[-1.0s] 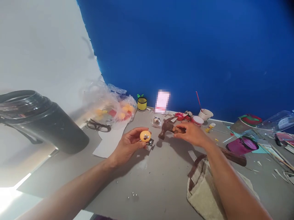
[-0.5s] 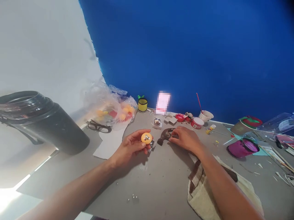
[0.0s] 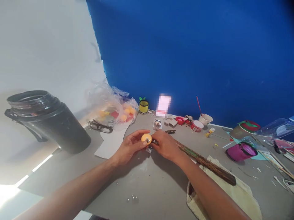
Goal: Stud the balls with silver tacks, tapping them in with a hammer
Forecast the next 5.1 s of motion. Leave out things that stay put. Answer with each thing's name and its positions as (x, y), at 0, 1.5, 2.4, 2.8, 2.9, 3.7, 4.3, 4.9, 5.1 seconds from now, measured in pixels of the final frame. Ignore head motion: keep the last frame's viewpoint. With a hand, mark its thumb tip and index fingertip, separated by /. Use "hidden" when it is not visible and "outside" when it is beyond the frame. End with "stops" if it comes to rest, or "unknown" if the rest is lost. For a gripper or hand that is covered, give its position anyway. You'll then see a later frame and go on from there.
yellow studded ball: (147, 139) (138, 150) (144, 143) (146, 139) stops
wooden-handled claw hammer: (193, 155) (193, 155) (193, 155) (193, 155) (193, 155) (193, 155) (193, 155) (193, 155) (172, 136)
left hand: (149, 143)/(150, 133) (149, 143)/(146, 141) (150, 141)/(149, 147) (148, 141)/(150, 135) (149, 141)/(151, 134) (151, 148)/(152, 138) (150, 147)/(151, 139) (151, 143)/(150, 133) (150, 143)/(150, 135)
right hand: (149, 144)/(150, 145) (151, 142)/(151, 144) (150, 144)/(151, 146) (157, 139)/(157, 141) (157, 139)/(157, 142) (152, 142)/(154, 145) (151, 142)/(153, 145) (158, 137)/(158, 137) (170, 142)/(173, 140)

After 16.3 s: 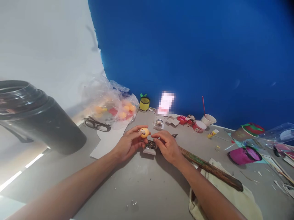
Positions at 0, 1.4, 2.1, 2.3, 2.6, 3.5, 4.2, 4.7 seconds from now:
yellow studded ball: (144, 133) (150, 141) (150, 141) (150, 142) (149, 141) (147, 136) (150, 140) (150, 140)
wooden-handled claw hammer: (198, 161) (198, 161) (198, 161) (198, 161) (198, 161) (178, 129) (179, 132) (180, 129)
left hand: (145, 133)/(148, 127) (153, 141)/(156, 136) (153, 142)/(156, 137) (153, 142)/(156, 137) (154, 143)/(155, 137) (151, 139)/(151, 132) (154, 145)/(155, 135) (154, 147)/(155, 135)
right hand: (155, 139)/(151, 138) (154, 144)/(155, 143) (154, 145)/(156, 145) (154, 145)/(156, 145) (153, 144)/(156, 145) (178, 137)/(179, 136) (174, 135)/(172, 134) (175, 137)/(172, 134)

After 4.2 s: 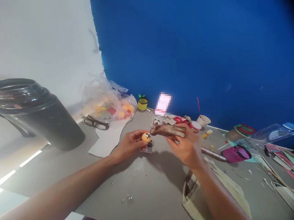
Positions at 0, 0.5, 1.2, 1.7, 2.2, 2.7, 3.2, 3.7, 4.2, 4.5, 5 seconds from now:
yellow studded ball: (146, 137) (146, 138) (145, 138) (140, 132) (141, 135) (141, 134) (144, 134) (145, 137) stops
wooden-handled claw hammer: (174, 131) (175, 128) (172, 135) (203, 163) (194, 158) stops
left hand: (150, 142)/(151, 133) (149, 144)/(151, 133) (147, 139)/(149, 134) (143, 131)/(143, 130) (144, 131)/(144, 132) (144, 131)/(144, 132) (147, 137)/(148, 129) (149, 140)/(148, 132) (150, 142)/(149, 133) (150, 142)/(151, 135) (151, 142)/(151, 137)
right hand: (169, 133)/(167, 132) (169, 135)/(167, 132) (170, 140)/(173, 141) (165, 136)/(165, 137) (149, 143)/(147, 143) (148, 144)/(147, 143) (155, 133)/(153, 134) (152, 136)/(150, 136) (150, 138)/(151, 138) stops

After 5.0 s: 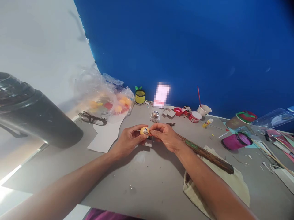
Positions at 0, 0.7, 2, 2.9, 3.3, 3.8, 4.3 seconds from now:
wooden-handled claw hammer: (195, 147) (195, 147) (177, 123) (175, 115) (167, 121) (171, 116) (175, 128)
left hand: (150, 135)/(150, 130) (148, 135)/(147, 127) (147, 130)/(146, 125) (147, 132)/(146, 125) (146, 133)/(146, 125) (148, 135)/(147, 126) (145, 130)/(144, 123)
right hand: (148, 131)/(149, 133) (148, 131)/(149, 132) (177, 129)/(179, 127) (169, 126)/(167, 123) (168, 127)/(165, 127) (169, 125)/(167, 122) (173, 131)/(172, 131)

